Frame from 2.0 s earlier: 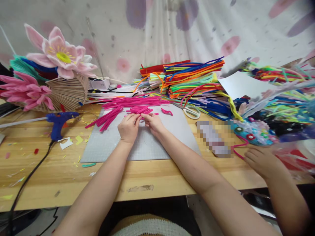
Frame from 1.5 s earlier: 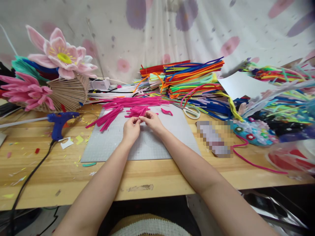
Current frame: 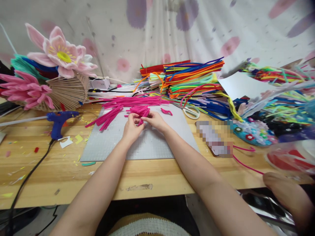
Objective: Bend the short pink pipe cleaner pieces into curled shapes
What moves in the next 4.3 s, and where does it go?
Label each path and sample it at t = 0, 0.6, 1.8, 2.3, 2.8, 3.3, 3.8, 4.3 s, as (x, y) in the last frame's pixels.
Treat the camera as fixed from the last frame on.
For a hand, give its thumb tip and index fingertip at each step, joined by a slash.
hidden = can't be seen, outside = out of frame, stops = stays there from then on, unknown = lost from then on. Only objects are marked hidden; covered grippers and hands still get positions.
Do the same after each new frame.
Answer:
left hand: (145, 124)/(139, 117) (146, 126)/(144, 123) (141, 118)/(139, 117) (139, 118)/(139, 116) (138, 117)/(137, 116) (138, 118)/(138, 116) stops
right hand: (140, 119)/(143, 118) (142, 121)/(144, 122) (142, 113)/(145, 115) (140, 112)/(144, 115) (140, 111)/(143, 114) (140, 112)/(143, 114) (139, 113)/(144, 117) (138, 115)/(143, 117)

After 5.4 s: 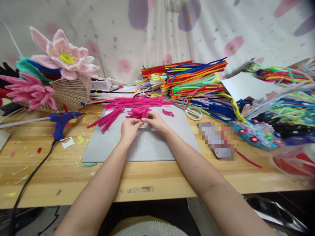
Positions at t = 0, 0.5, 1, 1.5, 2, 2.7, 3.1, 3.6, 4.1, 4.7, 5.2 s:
curled pink pipe cleaner petal: (143, 118) (142, 118) (137, 120) (137, 122) (140, 120) (138, 117) (140, 117) (146, 119) (145, 117) (140, 116) (141, 115)
left hand: (144, 123)/(142, 122) (143, 118)/(140, 116) (142, 119)/(138, 120) (140, 118)/(139, 121) (140, 115)/(137, 119) (142, 117)/(139, 117) (139, 115)/(139, 119) (147, 123)/(146, 126) (145, 117)/(142, 122) (143, 117)/(138, 115) (142, 118)/(140, 115)
right hand: (140, 119)/(145, 120) (140, 123)/(141, 123) (139, 126)/(143, 128) (136, 125)/(139, 127) (142, 124)/(144, 126) (140, 119)/(141, 122) (144, 118)/(146, 120) (148, 116)/(152, 119) (146, 116)/(148, 118) (142, 119)/(143, 119) (143, 119)/(144, 119)

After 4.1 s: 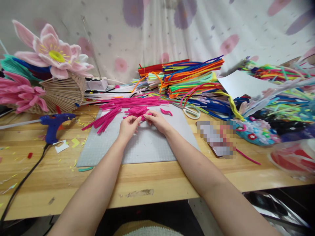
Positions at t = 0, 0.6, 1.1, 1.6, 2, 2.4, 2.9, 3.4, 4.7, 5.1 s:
curled pink pipe cleaner petal: (143, 117) (138, 116) (138, 116) (138, 117) (139, 117) (135, 117) (136, 119) (137, 120) stops
left hand: (142, 117)/(140, 122) (140, 117)/(135, 116) (140, 118)/(137, 115) (141, 119)/(136, 114) (141, 116)/(138, 116) (139, 114)/(134, 116) (142, 117)/(134, 121) (139, 115)/(135, 120) (141, 116)/(140, 115) (140, 118)/(139, 113)
right hand: (144, 116)/(146, 118) (139, 120)/(141, 119) (141, 119)/(142, 119) (141, 118)/(142, 118) (140, 118)/(140, 118) (138, 121)/(139, 124) (137, 125)/(141, 126) (138, 126)/(141, 126) (141, 119)/(144, 121) (139, 125)/(142, 126)

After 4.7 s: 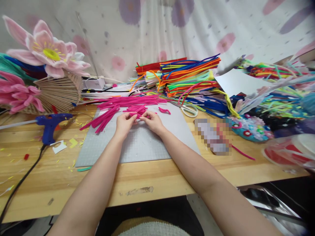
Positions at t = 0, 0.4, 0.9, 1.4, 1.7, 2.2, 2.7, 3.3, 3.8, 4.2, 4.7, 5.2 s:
left hand: (139, 115)/(138, 114) (138, 117)/(138, 112) (138, 117)/(138, 114) (138, 117)/(138, 112) (138, 114)/(138, 111) (142, 112)/(138, 120) (143, 116)/(140, 121) (141, 114)/(138, 117) (137, 111)/(138, 116) (136, 113)/(137, 118) (127, 106)/(137, 113) (131, 109)/(134, 113)
right hand: (140, 118)/(142, 120) (137, 124)/(140, 125) (138, 120)/(141, 121) (138, 122)/(141, 122) (139, 119)/(142, 120) (137, 121)/(139, 124) (137, 124)/(141, 127) (139, 123)/(141, 125) (138, 123)/(140, 125) (138, 125)/(139, 127) (138, 126)/(140, 126) (141, 117)/(141, 121)

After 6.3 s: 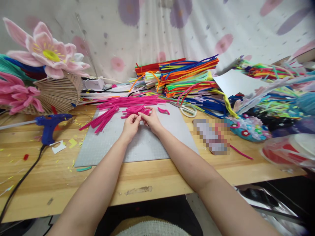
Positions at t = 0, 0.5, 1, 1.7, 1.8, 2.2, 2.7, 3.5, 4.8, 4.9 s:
curled pink pipe cleaner petal: (142, 114) (139, 116) (134, 117) (135, 119) (135, 119) (132, 118) (133, 118) (158, 117) (162, 108) (162, 108)
left hand: (143, 115)/(140, 120) (137, 114)/(132, 120) (136, 112)/(133, 117) (140, 116)/(137, 119) (139, 115)/(138, 118) (135, 111)/(133, 115) (137, 113)/(134, 117) (130, 113)/(129, 117) (137, 119)/(137, 115) (136, 118)/(137, 114)
right hand: (137, 111)/(146, 108) (138, 109)/(140, 112) (136, 120)/(138, 122) (133, 123)/(137, 124) (133, 122)/(137, 124) (133, 123)/(139, 124) (135, 123)/(138, 123) (162, 123)/(162, 122) (163, 110)/(163, 107) (159, 110)/(159, 108)

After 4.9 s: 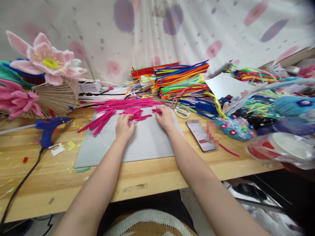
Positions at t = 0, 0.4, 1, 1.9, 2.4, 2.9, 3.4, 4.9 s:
left hand: (133, 120)/(133, 117) (130, 121)/(129, 116) (134, 120)/(134, 116) (120, 115)/(120, 112) (132, 121)/(131, 118) (132, 122)/(131, 119) (130, 121)/(128, 114) (137, 122)/(139, 121)
right hand: (155, 113)/(154, 110) (145, 118)/(145, 117) (150, 118)/(146, 117) (147, 117)/(144, 113) (134, 124)/(133, 116) (138, 123)/(136, 122) (137, 122)/(135, 121) (139, 115)/(141, 116)

